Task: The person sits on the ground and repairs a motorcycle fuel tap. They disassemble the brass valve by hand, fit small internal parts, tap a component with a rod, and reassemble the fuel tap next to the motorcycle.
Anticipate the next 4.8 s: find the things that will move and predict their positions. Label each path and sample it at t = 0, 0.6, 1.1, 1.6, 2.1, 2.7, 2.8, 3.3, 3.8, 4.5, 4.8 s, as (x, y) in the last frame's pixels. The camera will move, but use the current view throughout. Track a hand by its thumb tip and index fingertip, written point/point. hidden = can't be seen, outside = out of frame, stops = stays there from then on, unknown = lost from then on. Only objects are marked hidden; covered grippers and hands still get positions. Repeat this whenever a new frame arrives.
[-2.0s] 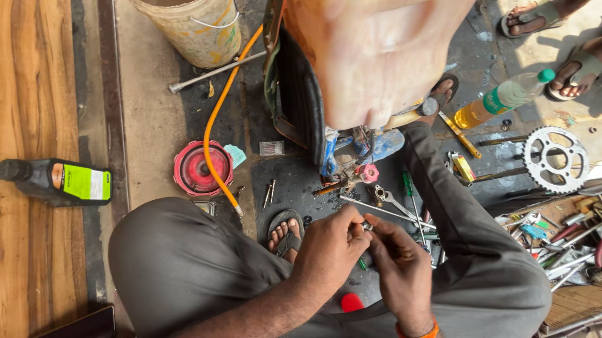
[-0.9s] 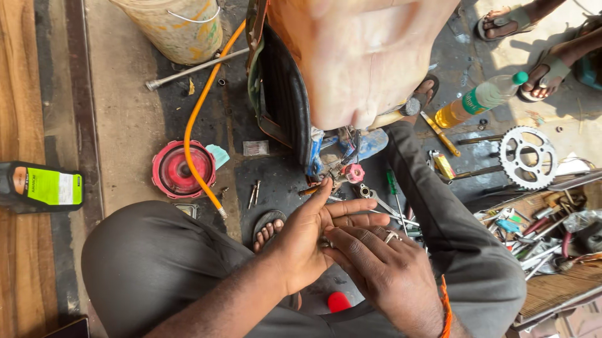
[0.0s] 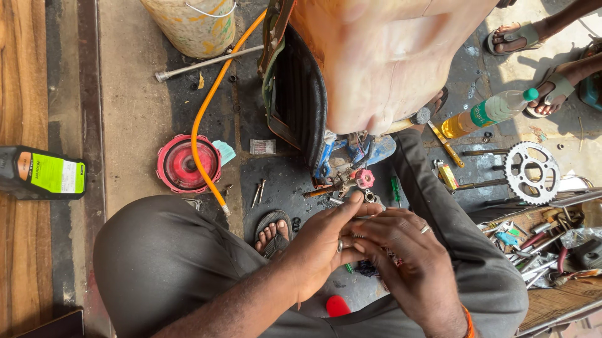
small round metal valve part: (340, 246) hidden hidden hidden hidden (353, 244) (353, 246) (352, 244) (348, 245) (366, 225) (375, 215)
small coil spring: (358, 235) (377, 238) (391, 240) (394, 244) (393, 242) (373, 237) (369, 237) (366, 236) (365, 224) (362, 207) (365, 216)
left hand: (353, 194)/(380, 215) (372, 228)/(377, 224) (378, 233)/(378, 236) (377, 233)/(375, 237) (378, 233)/(375, 237) (358, 226)/(378, 215) (358, 225)/(380, 215) (359, 224)/(378, 209) (368, 222)/(384, 213) (354, 207)/(371, 196) (361, 214)/(378, 200)
right hand: (363, 247)/(361, 226) (379, 247)/(386, 227) (409, 253)/(402, 243) (430, 248)/(417, 243) (428, 247)/(418, 243) (387, 255)/(392, 237) (380, 253)/(385, 237) (367, 254)/(382, 224) (372, 246)/(389, 209) (338, 255)/(342, 227) (376, 230)/(384, 211)

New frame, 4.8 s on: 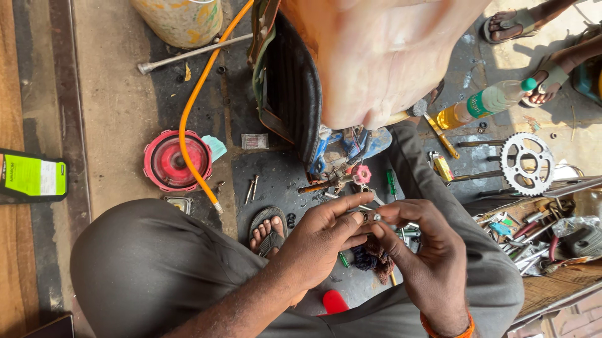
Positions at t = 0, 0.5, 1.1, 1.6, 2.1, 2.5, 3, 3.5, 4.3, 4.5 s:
small round metal valve part: (373, 217) hidden hidden (351, 215) (356, 223) (356, 218) hidden hidden hidden hidden
left hand: (358, 215)/(375, 199) (363, 220)/(379, 204) (359, 220)/(378, 210) (349, 214)/(366, 205) (353, 220)/(366, 211) (349, 216)/(367, 212) (350, 214)/(354, 204) (364, 217)/(376, 232) (310, 160)/(320, 162) (303, 158)/(314, 161)
right hand: (375, 232)/(382, 212) (366, 235)/(373, 213) (366, 240)/(374, 218) (336, 252)/(347, 232) (379, 239)/(381, 225) (361, 240)/(362, 220) (355, 240)/(355, 221) (367, 241)/(374, 226) (327, 193)/(321, 176) (313, 183)/(318, 167)

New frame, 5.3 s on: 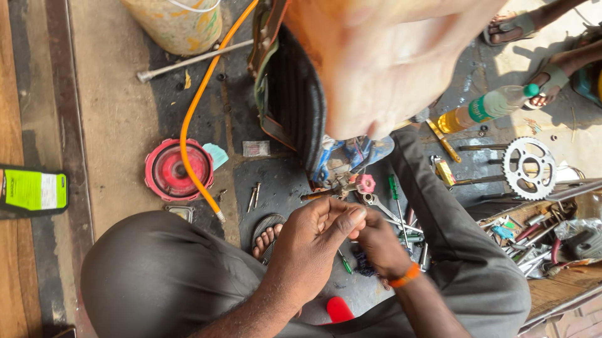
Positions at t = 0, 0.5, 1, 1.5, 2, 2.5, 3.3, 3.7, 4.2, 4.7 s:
small round metal valve part: hidden (391, 239) (381, 240) (391, 265) (402, 279) (401, 268) (402, 256) (409, 264) (404, 265) (409, 269)
left hand: (358, 214)/(360, 218) (381, 238)/(389, 255) (377, 238)/(384, 248) (388, 281)/(386, 257) (406, 295)/(407, 268) (406, 281)/(401, 262) (390, 253)/(398, 257) (393, 257)/(407, 269) (416, 285)/(400, 261) (409, 279)/(423, 273)
right hand: (348, 219)/(338, 213) (396, 252)/(388, 224) (381, 255)/(384, 229) (400, 278)/(393, 261) (407, 291)/(411, 279) (400, 285)/(406, 270) (407, 277)/(422, 245) (407, 285)/(410, 257) (415, 264)/(402, 257) (411, 286)/(402, 255)

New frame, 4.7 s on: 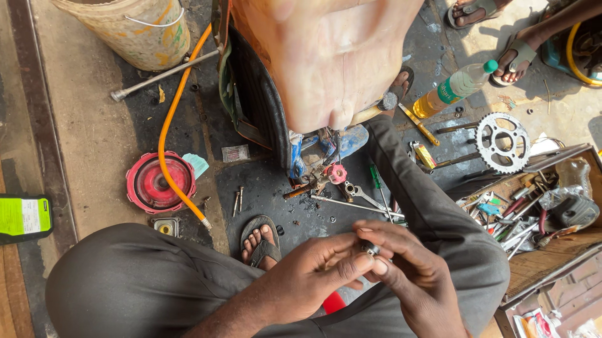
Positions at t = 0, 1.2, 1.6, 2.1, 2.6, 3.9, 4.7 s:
brass valve body: (348, 192) (348, 192) (348, 192) (349, 188) (359, 188) hidden (352, 282)
red and white grease pouch: (532, 324) (532, 324) (532, 324) (532, 324) (532, 324) (545, 326) (358, 261)
small white screw cap: hidden hidden hidden hidden hidden (563, 320) (376, 233)
left hand: (363, 257)/(383, 251) (279, 181)/(287, 171) (282, 181)/(294, 175) (161, 260)/(77, 231) (267, 257)/(236, 219) (468, 120)/(448, 98) (358, 291)/(349, 281)
right hand: (373, 265)/(363, 237) (322, 228)/(326, 219) (321, 220)/(330, 212) (339, 191)/(355, 180) (349, 192)/(358, 185) (546, 314)/outside (360, 289)/(356, 267)

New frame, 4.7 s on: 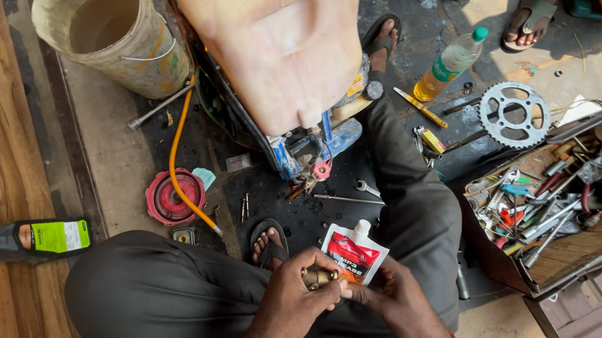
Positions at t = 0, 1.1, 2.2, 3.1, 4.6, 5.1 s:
brass valve body: (318, 277) (214, 278) (140, 294) (135, 291) (88, 305) (106, 314)
red and white grease pouch: (352, 256) (324, 276) (320, 258) (320, 264) (321, 261) (311, 272)
small white screw cap: (362, 227) (343, 267) hidden hidden hidden hidden
left hand: (342, 286)/(334, 277) (305, 293)/(298, 281) (305, 281)/(299, 273) (308, 281)/(298, 269) (308, 283)/(299, 268) (301, 289)/(293, 270)
right hand: (351, 285)/(348, 263) (344, 269)/(355, 265) (325, 277)/(318, 253) (322, 278)/(322, 261) (317, 276)/(317, 252) (323, 293)/(309, 255)

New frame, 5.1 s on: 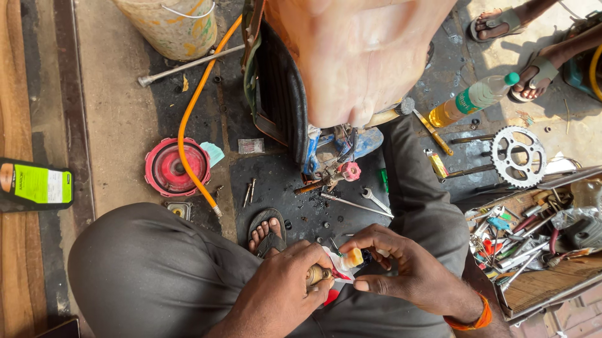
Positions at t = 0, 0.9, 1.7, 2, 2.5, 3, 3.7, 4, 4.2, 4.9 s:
red and white grease pouch: (338, 268) (335, 263) (335, 259) (334, 260) (332, 268) (336, 268) (335, 265) (336, 267) (347, 249) (460, 301)
small white screw cap: hidden (395, 250) (373, 241) (351, 254) (348, 265) (349, 263) (350, 264) (346, 265) (365, 257) hidden
left hand: (330, 283)/(325, 263) (328, 274)/(317, 266) (324, 270)/(317, 258) (323, 275)/(318, 259) (324, 285)/(323, 264) (324, 282)/(322, 264) (326, 285)/(325, 265) (325, 284)/(325, 271) (333, 284)/(330, 267) (330, 254)/(339, 238)
right hand: (357, 290)/(343, 251) (407, 226)/(376, 229) (376, 252)/(375, 209) (356, 267)/(361, 211) (350, 273)/(362, 212) (350, 267)/(366, 211) (346, 268)/(366, 207) (346, 262)/(361, 217) (373, 256)/(389, 217) (491, 291)/(494, 261)

